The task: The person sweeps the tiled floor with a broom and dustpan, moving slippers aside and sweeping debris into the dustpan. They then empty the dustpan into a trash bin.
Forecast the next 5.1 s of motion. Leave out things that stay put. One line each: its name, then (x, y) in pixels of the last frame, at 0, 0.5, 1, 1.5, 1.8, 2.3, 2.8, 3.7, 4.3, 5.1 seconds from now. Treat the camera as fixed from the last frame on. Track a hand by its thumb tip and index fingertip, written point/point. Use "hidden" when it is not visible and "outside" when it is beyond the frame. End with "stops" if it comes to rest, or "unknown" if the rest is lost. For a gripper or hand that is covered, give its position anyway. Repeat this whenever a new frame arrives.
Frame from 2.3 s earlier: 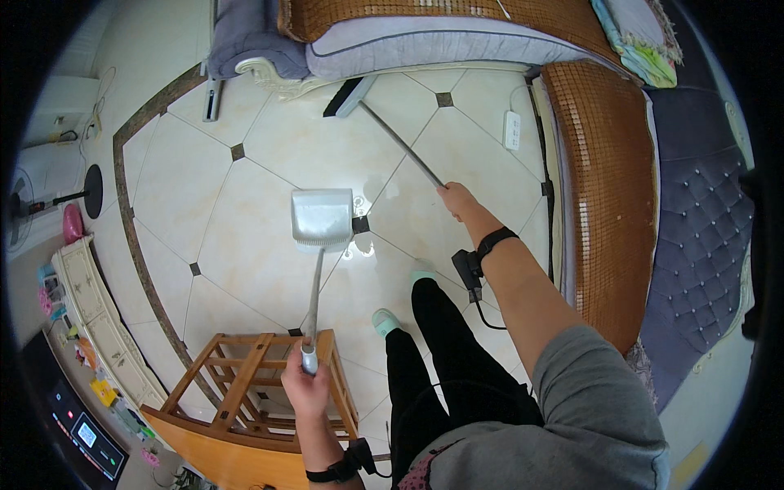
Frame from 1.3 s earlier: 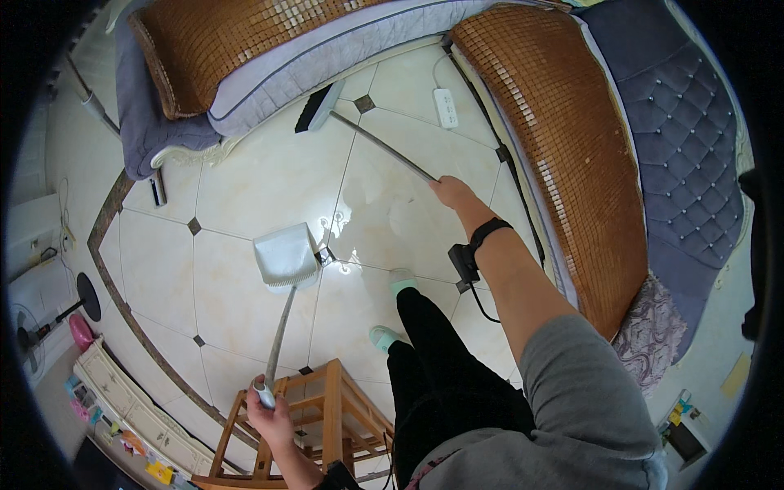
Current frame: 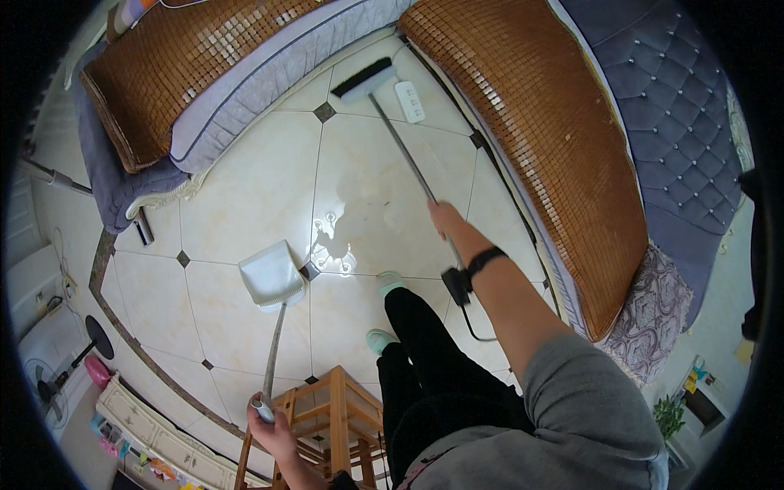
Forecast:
gray broom with black bristles: (402, 148) (472, 256) (459, 195) (433, 179) (432, 134) (472, 223) (459, 189) (518, 356) (515, 328) (505, 276)
long-handled pale gray dustpan: (278, 288) (280, 306) (282, 308) (281, 300) (283, 294) (287, 296) (299, 307) (379, 338) (488, 344) (422, 365)
white power strip: (409, 102) (409, 102) (399, 93) (332, 71) stops
left hand: (275, 416)/(261, 397) (273, 411)/(260, 395) (271, 408)/(258, 393) (273, 414)/(259, 399) (279, 413)/(263, 398) (285, 409)/(269, 392) (290, 404)/(274, 389) (328, 433)/(322, 417) (422, 439)/(429, 425) (384, 456)/(381, 443)
right hand: (428, 200)/(434, 219) (515, 328)/(518, 340) (496, 250)/(500, 258) (470, 229)/(476, 235) (469, 190)/(475, 204) (486, 279)/(487, 297) (476, 239)/(477, 259) (506, 407)/(506, 410) (482, 348)/(482, 353) (488, 322)/(489, 315)

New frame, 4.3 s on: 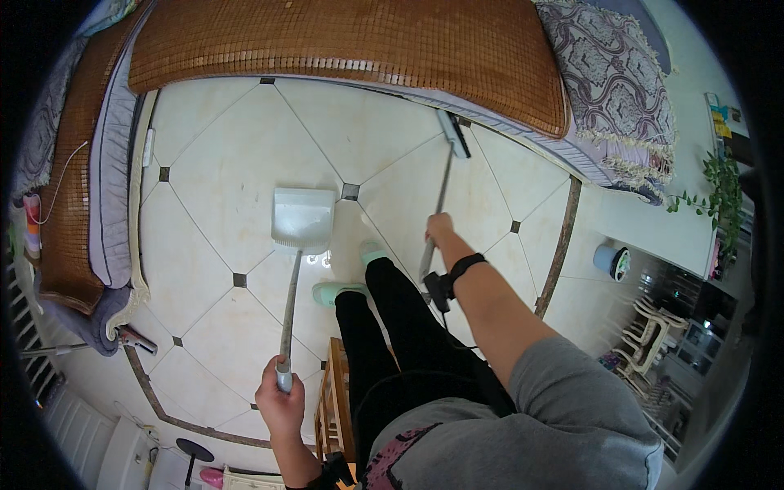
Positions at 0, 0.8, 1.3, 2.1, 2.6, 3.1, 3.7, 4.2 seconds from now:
gray broom with black bristles: (443, 187) (338, 153) (228, 226) (329, 168) (309, 256) (307, 276) (289, 286) (249, 303)
long-handled pale gray dustpan: (301, 235) (247, 300) (238, 337) (214, 327) (214, 325) (215, 335) (226, 353) (249, 384)
left hand: (290, 377)/(279, 358) (286, 409)/(270, 395) (289, 426)/(272, 416) (246, 390)/(233, 372) (238, 381)/(228, 364) (242, 387)/(232, 371) (269, 406)/(255, 393) (305, 430)/(291, 424)
right hand: (425, 232)/(429, 238) (362, 207)/(366, 198) (272, 242)/(274, 232) (389, 199)/(390, 188) (370, 274)/(372, 270) (364, 289)/(368, 285) (346, 295)/(349, 288) (284, 292)/(279, 280)

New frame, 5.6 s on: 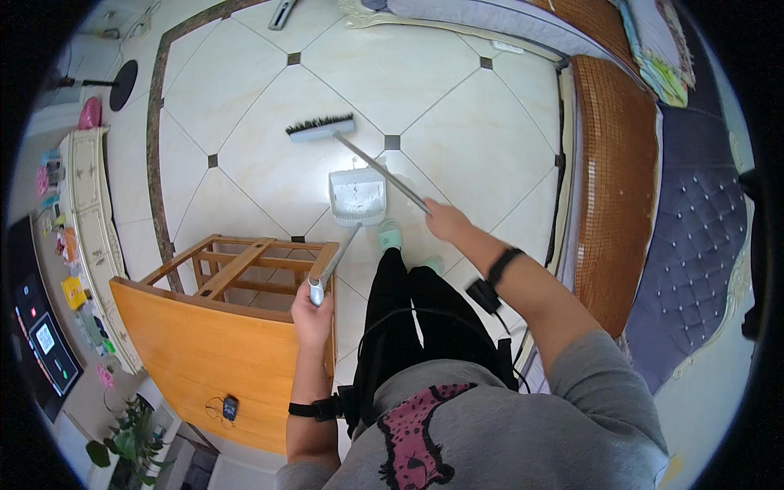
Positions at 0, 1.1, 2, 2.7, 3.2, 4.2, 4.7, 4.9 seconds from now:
gray broom with black bristles: (383, 173) (422, 196) (273, 201) (447, 109) (479, 168) (504, 293) (463, 310) (466, 333)
long-handled pale gray dustpan: (358, 211) (335, 208) (317, 181) (339, 164) (376, 152) (463, 269) (465, 294) (461, 302)
left hand: (328, 293)/(321, 277) (343, 288)/(334, 274) (349, 294)/(338, 278) (341, 270)/(331, 252) (341, 238)/(336, 218) (406, 316)/(415, 297) (416, 318)/(428, 303) (410, 324)/(423, 309)
right hand: (433, 217)/(430, 204) (443, 273)/(445, 284) (311, 206)/(319, 206) (467, 150)/(472, 164) (491, 226)/(491, 237) (503, 347)/(503, 348) (458, 353)/(458, 348) (458, 380)/(457, 374)

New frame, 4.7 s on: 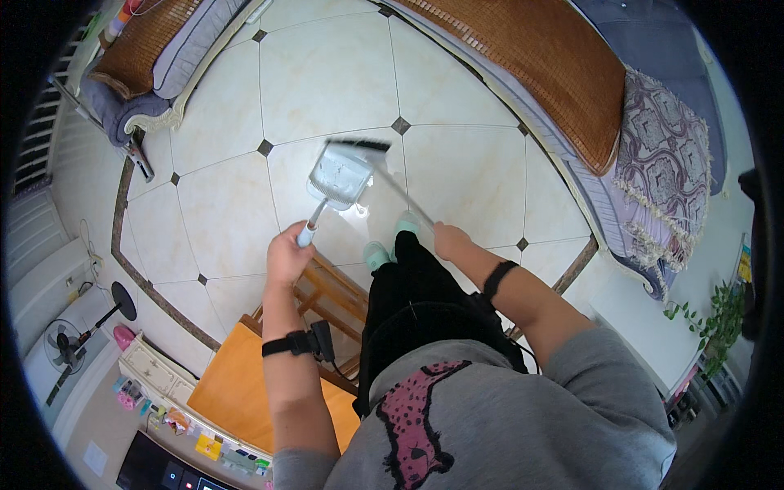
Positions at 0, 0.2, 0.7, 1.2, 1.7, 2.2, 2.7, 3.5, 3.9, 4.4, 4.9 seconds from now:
gray broom with black bristles: (403, 195) (429, 210) (408, 244) (513, 159) (459, 236) (390, 222) (506, 238) (519, 281) (479, 281) (489, 304) (500, 329)
long-handled pale gray dustpan: (334, 186) (336, 196) (348, 220) (375, 234) (406, 269) (413, 319) (437, 336) (459, 336) (456, 343) (454, 352) (457, 354)
left hand: (308, 246)/(309, 226) (308, 255)/(309, 234) (326, 273)/(329, 254) (355, 331)/(353, 316) (425, 347)/(416, 335) (459, 375)/(448, 369) (456, 382)/(448, 374) (463, 387)/(459, 377) (473, 393)/(465, 385) (478, 397)/(470, 391) (465, 403)/(460, 395)
right hand: (441, 234)/(441, 230) (470, 260)/(468, 254) (451, 291)/(449, 287) (525, 208)/(527, 213) (507, 251)/(510, 247) (437, 230)/(438, 220) (547, 257)/(543, 250) (547, 304)/(544, 301) (518, 292)/(514, 285) (540, 308)/(530, 297) (535, 333)/(529, 327)

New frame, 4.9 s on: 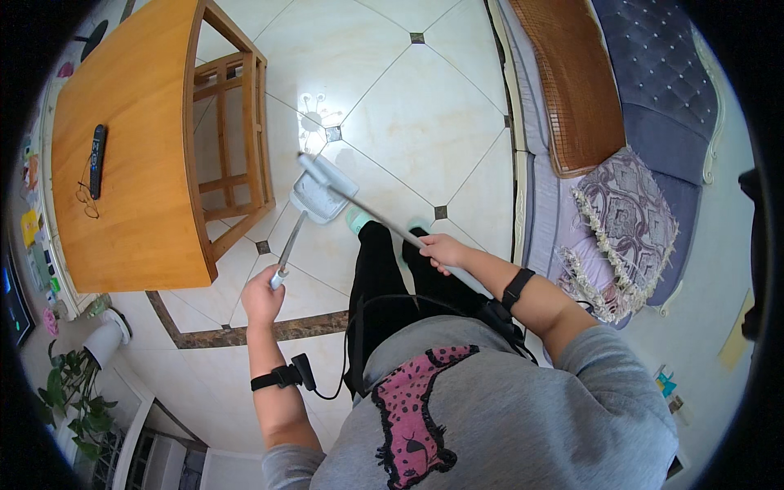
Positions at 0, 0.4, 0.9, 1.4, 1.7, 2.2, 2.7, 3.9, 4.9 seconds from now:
gray broom with black bristles: (382, 220) (459, 204) (440, 255) (364, 353) (384, 372) (399, 355) (429, 329) (409, 420) (379, 441)
long-handled pale gray dustpan: (315, 202) (327, 240) (323, 324) (311, 375) (319, 375) (358, 370) (362, 367) (420, 415) (459, 432)
left hand: (278, 289)/(279, 270) (292, 341)/(288, 325) (291, 405)/(286, 395) (289, 418)/(287, 409) (297, 418)/(296, 409) (322, 401)/(323, 392) (325, 402)/(326, 393) (356, 424)/(365, 418) (381, 415)/(384, 413)
right hand: (424, 253)/(418, 247) (484, 244)/(482, 232) (453, 287)/(452, 279) (384, 378)/(384, 367) (408, 398)/(406, 391) (412, 384)/(413, 377) (428, 359)/(431, 352) (391, 439)/(389, 436) (362, 458)/(361, 455)

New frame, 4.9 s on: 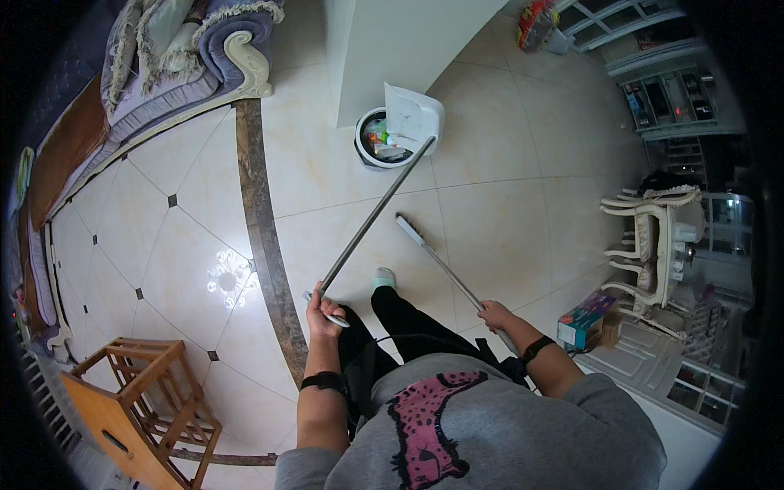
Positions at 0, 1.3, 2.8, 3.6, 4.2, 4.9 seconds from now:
gray broom with black bristles: (452, 276) (418, 254) (444, 240) (390, 266) (408, 266) (448, 185)
long-handled pale gray dustpan: (416, 127) (324, 156) (296, 235) (309, 255) (308, 260) (366, 220)
left hand: (314, 289)/(318, 282) (234, 379)/(235, 363) (264, 329)/(260, 310) (274, 314)/(274, 299) (278, 314)/(276, 298) (343, 287)/(337, 272)
right hand: (479, 315)/(480, 312) (448, 287)/(450, 290) (481, 288)/(480, 273) (424, 318)/(421, 299) (437, 310)/(435, 297) (468, 222)/(465, 214)

